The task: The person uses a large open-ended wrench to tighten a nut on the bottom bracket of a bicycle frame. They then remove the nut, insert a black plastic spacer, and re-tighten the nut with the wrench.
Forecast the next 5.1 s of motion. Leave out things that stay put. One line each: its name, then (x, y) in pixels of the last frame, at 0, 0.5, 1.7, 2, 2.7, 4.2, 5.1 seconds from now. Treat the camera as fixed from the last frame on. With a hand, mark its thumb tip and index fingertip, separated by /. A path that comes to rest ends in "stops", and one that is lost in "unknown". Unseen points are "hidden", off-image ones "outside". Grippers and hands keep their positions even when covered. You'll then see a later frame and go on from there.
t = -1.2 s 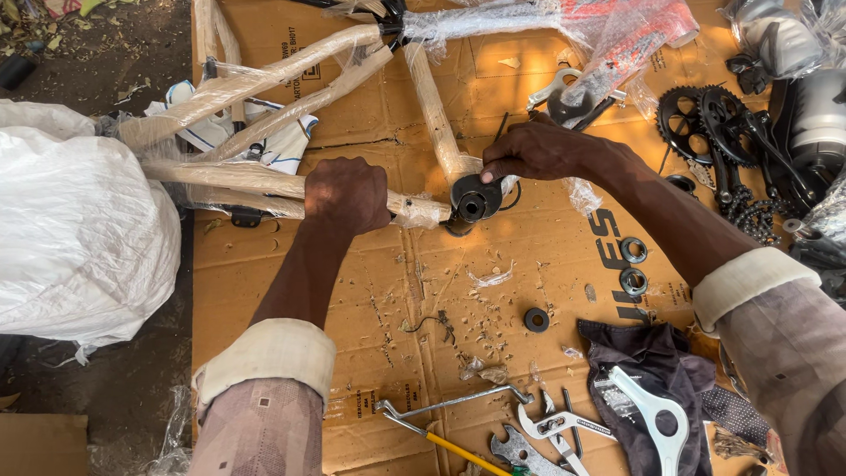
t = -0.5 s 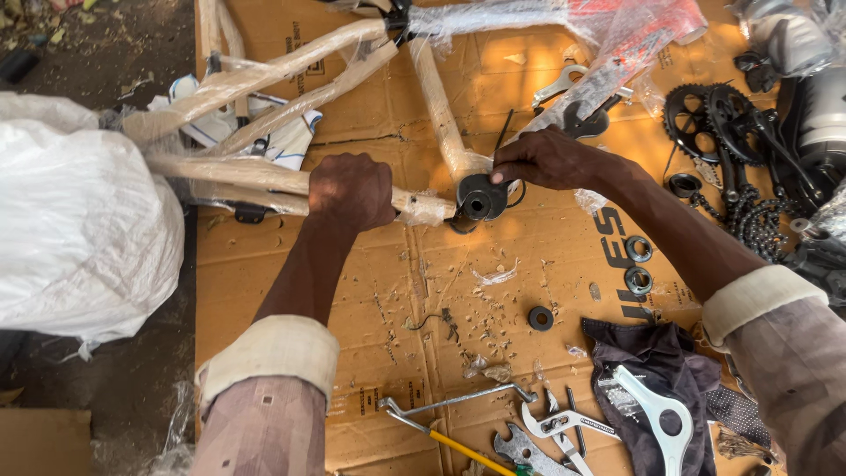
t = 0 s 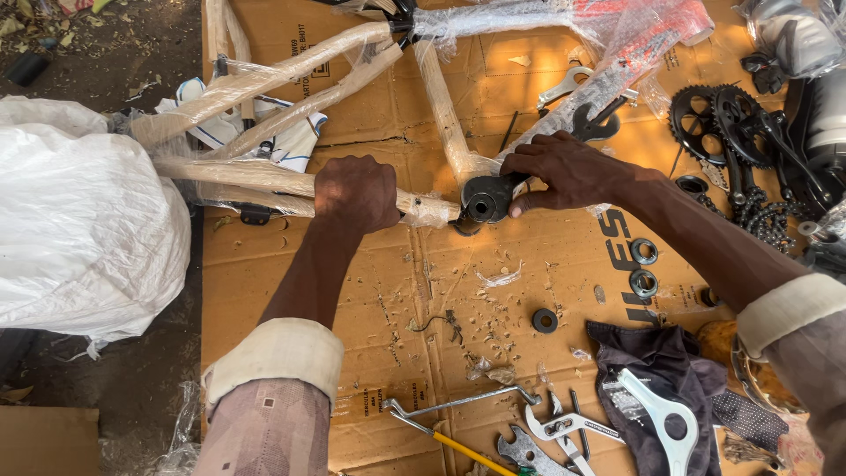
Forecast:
large black open-ended wrench: (539, 161) (550, 224) (542, 149) (543, 149) (549, 220) (377, 350) (377, 350)
left hand: (385, 203)/(374, 193) (384, 209)/(375, 199) (382, 204)/(379, 195) (387, 204)/(380, 194) (393, 208)/(385, 195) (350, 206)/(363, 160) (596, 366)/(604, 354)
right hand: (504, 219)/(503, 182) (500, 232)/(532, 225) (483, 189)/(492, 183) (480, 190)/(498, 185) (498, 199)/(514, 216) (647, 383)/(668, 384) (666, 390)/(669, 393)

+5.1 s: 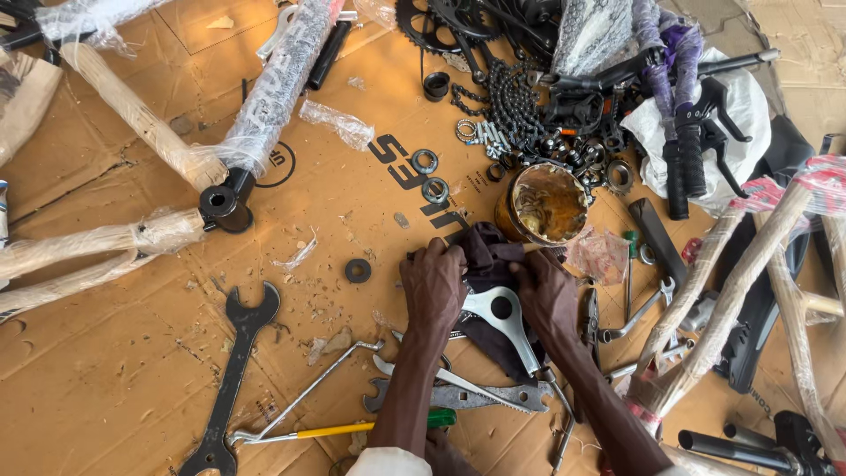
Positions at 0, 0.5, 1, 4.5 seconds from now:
dark purple cloth rag: (489, 271) (491, 270) (475, 260) (482, 260)
left hand: (457, 277)/(459, 264) (452, 253)/(448, 258) (450, 249)/(449, 250) (465, 234)/(446, 233)
right hand: (517, 266)/(522, 267) (538, 262)/(545, 279) (498, 272)/(499, 271) unknown

